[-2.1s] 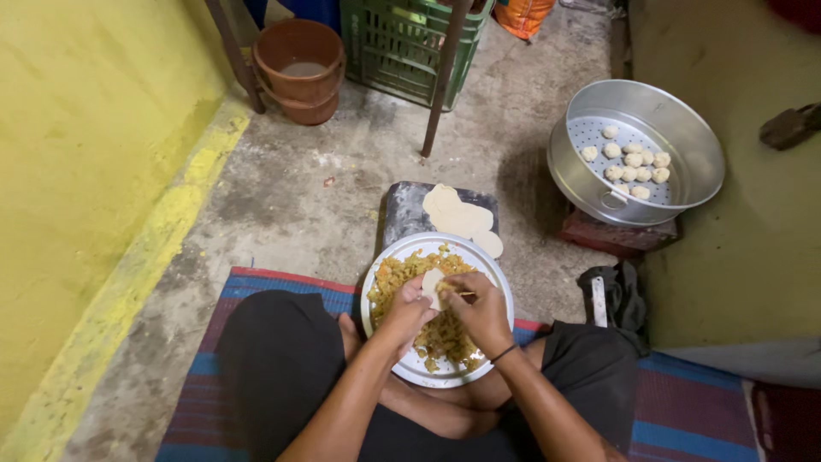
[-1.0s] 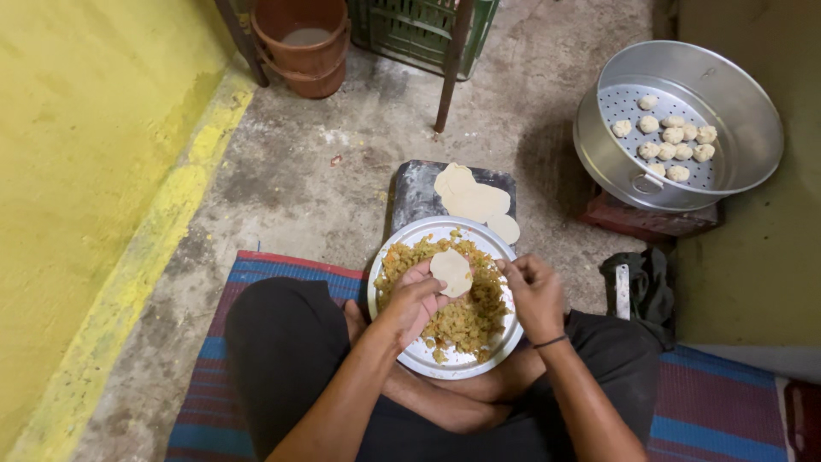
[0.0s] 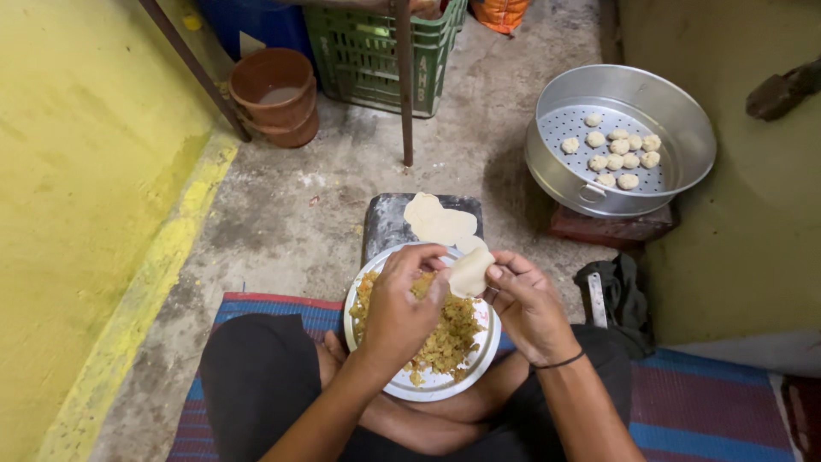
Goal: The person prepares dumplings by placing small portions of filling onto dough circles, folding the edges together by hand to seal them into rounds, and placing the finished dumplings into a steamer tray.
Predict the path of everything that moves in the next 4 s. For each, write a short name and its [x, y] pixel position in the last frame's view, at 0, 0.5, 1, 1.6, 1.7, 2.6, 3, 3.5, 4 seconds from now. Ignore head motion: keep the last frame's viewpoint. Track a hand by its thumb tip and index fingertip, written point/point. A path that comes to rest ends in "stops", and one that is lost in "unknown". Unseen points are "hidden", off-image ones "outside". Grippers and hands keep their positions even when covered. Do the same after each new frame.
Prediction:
dough circle shaped into a filled dumpling: [470, 272] [472, 268] [468, 268] [463, 266] [465, 268] [496, 263] [478, 261] [469, 261] [467, 260]
left hand: [442, 277]/[439, 254] [463, 275]/[455, 266] [459, 273]/[450, 268] [449, 272]/[441, 268] [448, 272]/[438, 268] [407, 267]/[415, 260] [384, 264]/[399, 252] [353, 262]/[373, 246] [301, 207]/[300, 208]
right hand: [496, 271]/[487, 259] [489, 270]/[481, 257] [488, 269]/[481, 254] [483, 272]/[477, 256] [485, 269]/[479, 250] [521, 256]/[517, 240] [502, 254]/[498, 237] [492, 252]/[486, 236] [492, 250]/[484, 234]

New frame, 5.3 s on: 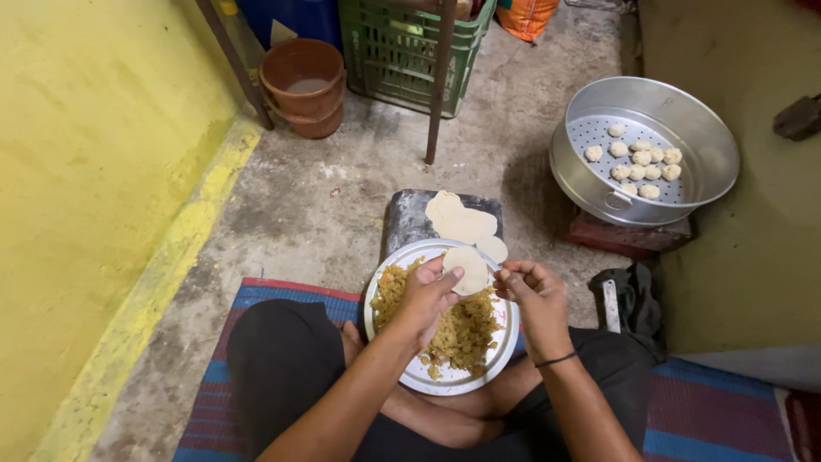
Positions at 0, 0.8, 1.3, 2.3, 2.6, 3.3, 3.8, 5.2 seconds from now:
dough circle shaped into a filled dumpling: [466, 271] [426, 282] [440, 288] [439, 282] [442, 282] [459, 296] [469, 300] [449, 305]
left hand: [460, 269]/[470, 259] [427, 275]/[429, 270] [435, 296]/[444, 278] [445, 291]/[446, 271] [443, 287]/[447, 270] [452, 288]/[460, 280] [475, 302]/[480, 287] [455, 297]/[457, 286]
right hand: [509, 275]/[506, 269] [466, 295]/[463, 289] [458, 287]/[454, 272] [461, 284]/[456, 276] [483, 273]/[480, 268] [480, 306]/[478, 291] [494, 306]/[507, 285] [468, 301]/[470, 291]

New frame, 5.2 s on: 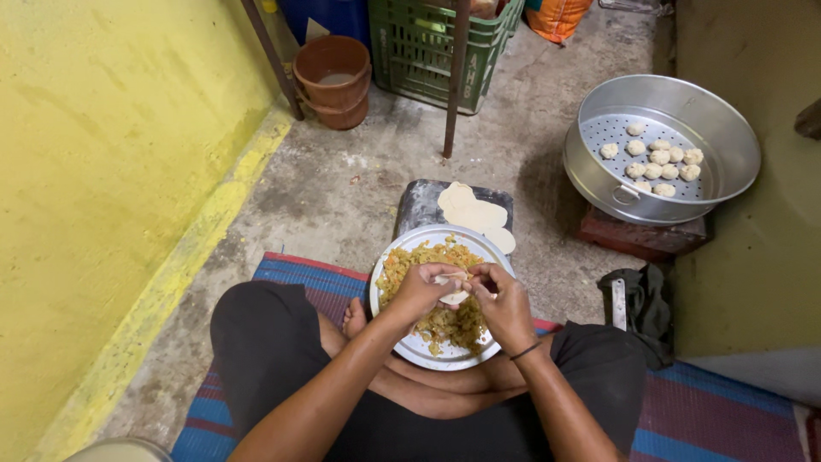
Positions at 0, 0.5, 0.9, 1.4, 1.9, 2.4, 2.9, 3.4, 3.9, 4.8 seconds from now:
left hand: [459, 281]/[463, 272] [457, 284]/[463, 277] [462, 283]/[465, 280] [461, 289]/[463, 285] [460, 281]/[467, 275] [463, 283]/[468, 279] [463, 287]/[469, 283] [463, 290]/[468, 287] [466, 290]/[469, 291] [461, 293]/[472, 281]

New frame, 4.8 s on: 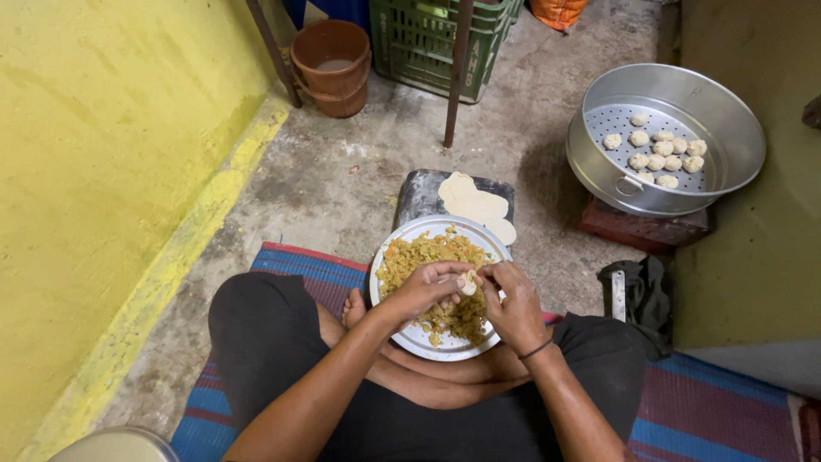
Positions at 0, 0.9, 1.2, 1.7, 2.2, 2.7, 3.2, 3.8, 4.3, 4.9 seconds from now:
dough circle shaped into a filled dumpling: [467, 284] [457, 283] [452, 284] [448, 304] [439, 259] [479, 267] [685, 155] hidden hidden hidden
dough circle shaped into a filled dumpling: [502, 231] [502, 231] [502, 231] [502, 231] [502, 231] [502, 231] [502, 231] [501, 226] [448, 237] [414, 256]
left hand: [461, 283]/[472, 271] [457, 264]/[469, 278] [454, 258]/[458, 285] [463, 289]/[454, 307] [435, 237]/[453, 248] [470, 251]/[464, 246] [480, 240]/[480, 246] [469, 247]/[474, 247] [450, 228]/[455, 230] [418, 249]/[421, 247]
right hand: [480, 279]/[484, 274] [473, 285]/[473, 280] [463, 288]/[464, 283] [457, 301]/[467, 295] [472, 296]/[471, 278] [476, 280]/[478, 261] [593, 188]/[578, 196] [510, 224]/[514, 227] [494, 242]/[489, 232] [479, 270]/[475, 264]

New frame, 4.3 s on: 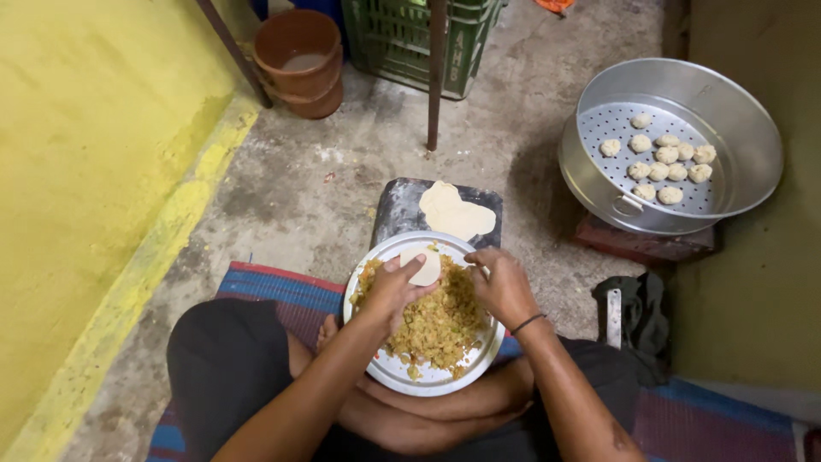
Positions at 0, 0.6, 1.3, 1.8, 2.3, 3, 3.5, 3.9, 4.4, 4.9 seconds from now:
dough circle shaped into a filled dumpling: [421, 266] [384, 286] [415, 296] [412, 295] [417, 300] [415, 299] [418, 306] [418, 315] [414, 304] [416, 313]
left hand: [422, 257]/[429, 256] [388, 280]/[393, 276] [411, 300]/[421, 281] [403, 299]/[419, 278] [412, 314]/[427, 285] [413, 299]/[422, 284] [415, 312]/[427, 294] [416, 315]/[426, 304] [420, 307]/[424, 293] [426, 312]/[431, 296]
right hand: [470, 273]/[465, 260] [458, 298]/[453, 290] [437, 307]/[428, 290] [463, 287]/[463, 290] [435, 300]/[437, 295] [459, 321]/[441, 301] [448, 321]/[447, 304] [443, 331]/[440, 320] [432, 317]/[436, 301] [435, 313]/[438, 301]

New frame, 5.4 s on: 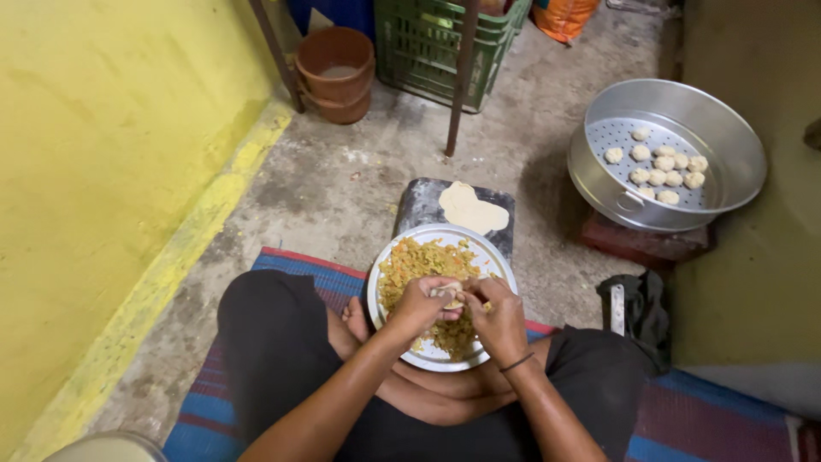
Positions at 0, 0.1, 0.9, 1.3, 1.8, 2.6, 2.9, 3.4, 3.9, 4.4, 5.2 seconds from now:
dough circle shaped into a filled dumpling: [448, 295] [452, 301] [452, 298] [452, 301] [454, 303] [460, 304] [459, 300] [466, 298] [461, 297] [457, 301] [449, 312]
left hand: [454, 292]/[460, 284] [456, 296]/[463, 289] [454, 291]/[462, 289] [454, 291]/[462, 291] [461, 297]/[467, 293] [461, 290]/[469, 288] [466, 295]/[469, 289] [460, 292]/[470, 278] [458, 284]/[468, 286] [455, 277]/[466, 297] [464, 287]/[456, 315]

